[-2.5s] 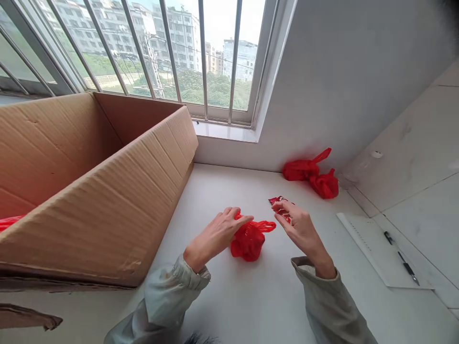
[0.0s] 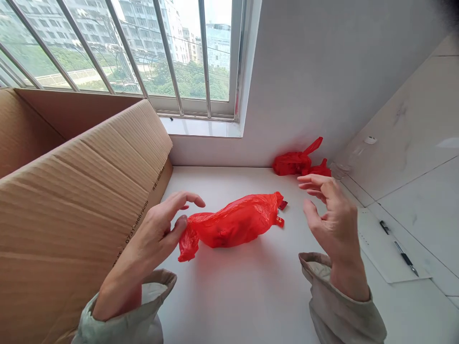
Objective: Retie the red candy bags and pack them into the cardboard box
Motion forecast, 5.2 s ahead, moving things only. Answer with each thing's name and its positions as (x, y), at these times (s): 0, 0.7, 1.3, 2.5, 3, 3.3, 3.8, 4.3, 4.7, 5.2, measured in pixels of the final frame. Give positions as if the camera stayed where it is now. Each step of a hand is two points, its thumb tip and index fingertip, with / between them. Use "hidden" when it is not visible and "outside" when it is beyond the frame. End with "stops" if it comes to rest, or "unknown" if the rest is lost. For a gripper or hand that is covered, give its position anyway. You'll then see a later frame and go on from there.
red plastic candy bag: (233, 222) (227, 226) (226, 235) (226, 221) (227, 231) (213, 231) (210, 235) (216, 240) (216, 244) (216, 244)
red candy packet with black lettering: hidden hidden hidden (215, 231) (215, 231) (215, 231) (215, 231) (213, 235) (217, 231) (229, 220)
left hand: (188, 211)/(200, 208) (181, 221)/(183, 232) (197, 223)/(197, 236) (165, 224)/(186, 219) (208, 241)/(228, 239) unknown
right hand: (312, 202)/(298, 184) (271, 228)/(268, 242) (243, 223)/(227, 230) (253, 235)/(258, 200) (257, 245)/(244, 217) (265, 242)/(253, 213) (244, 226)/(231, 225) (224, 243)/(223, 232) (231, 234)/(232, 229) (233, 219)/(232, 209)

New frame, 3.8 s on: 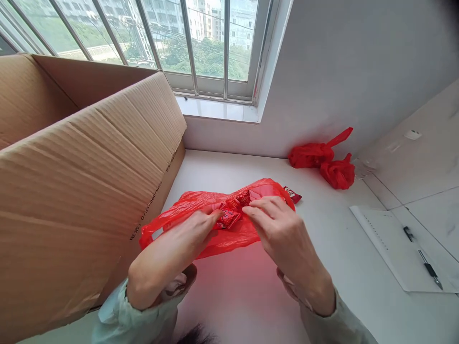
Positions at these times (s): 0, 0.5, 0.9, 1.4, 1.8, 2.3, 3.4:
red plastic candy bag: (221, 220) (226, 224) (227, 229) stops
red candy packet with black lettering: (228, 219) (224, 220) (229, 217) (245, 206) (249, 215) (253, 206) hidden
left hand: (193, 240)/(224, 218) (181, 246)/(215, 232) (218, 225)/(227, 221) (240, 204)/(227, 218) (246, 204)/(235, 233) (243, 193)/(232, 221) (232, 227)/(218, 229)
right hand: (258, 214)/(243, 212) (232, 228)/(232, 217) (242, 220)/(243, 216) (247, 206)/(247, 196) (259, 202)/(256, 201) (267, 193)/(268, 199) (235, 232)/(231, 220)

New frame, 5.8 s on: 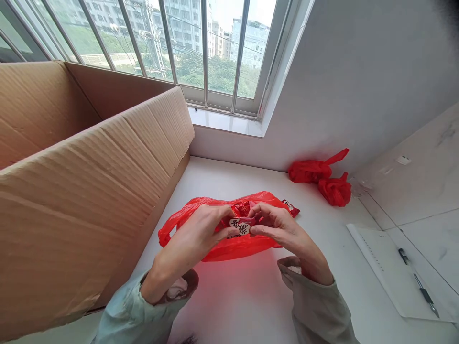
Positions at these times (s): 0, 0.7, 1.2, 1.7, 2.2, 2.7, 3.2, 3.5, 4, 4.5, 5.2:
dark red candy packet with white label: (241, 226) (244, 234) (228, 235) (228, 235) (228, 235) (228, 235) hidden hidden hidden hidden hidden
red snack packet with gold characters: hidden hidden hidden hidden (245, 220) (246, 212) (261, 222) (263, 220) (262, 221) (265, 223) (259, 217)
left hand: (237, 228)/(234, 231) (219, 224)/(217, 245) (211, 211)/(214, 222) (196, 217)/(209, 226) (256, 254)/(259, 269) (249, 223)/(238, 228) (259, 220)/(251, 229) (256, 209)/(245, 228) (252, 205)/(242, 228) (257, 210)/(248, 230) (263, 229)/(254, 240)
right hand: (251, 231)/(250, 224) (259, 238)/(261, 242) unknown

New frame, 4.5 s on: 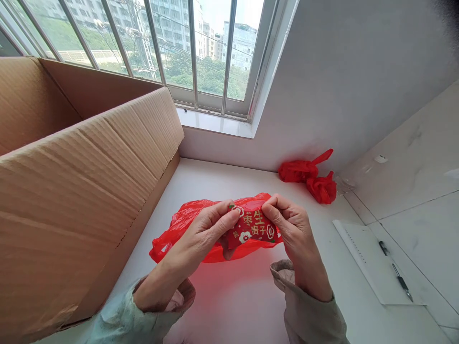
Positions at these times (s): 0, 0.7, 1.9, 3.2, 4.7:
red plastic candy bag: (219, 232) (219, 232) (219, 232) (230, 220) (239, 246)
red candy packet with black lettering: (209, 223) (209, 223) (209, 223) (209, 223) (227, 241)
red snack packet with gold characters: (252, 224) (246, 218) (242, 224) (231, 212) hidden
left hand: (243, 211)/(235, 231) (249, 230)/(240, 241) (245, 214)/(232, 235) (189, 231)/(190, 213) (185, 222)/(155, 163)
right hand: (263, 204)/(267, 223) (262, 224)/(254, 197) (243, 220)/(240, 213) (262, 225)/(259, 216) (325, 209)/(333, 186)

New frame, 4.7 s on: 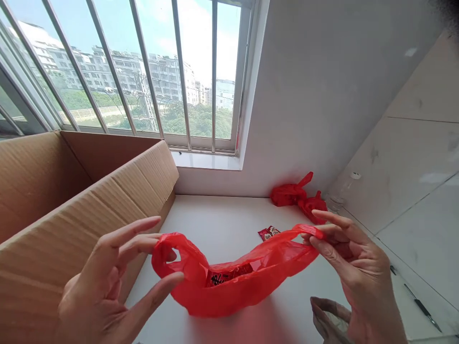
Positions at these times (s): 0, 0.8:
red plastic candy bag: (233, 284) (234, 268)
left hand: (183, 264)/(159, 214) (202, 247)/(197, 210)
right hand: (308, 235)/(310, 212) (292, 234)/(299, 203)

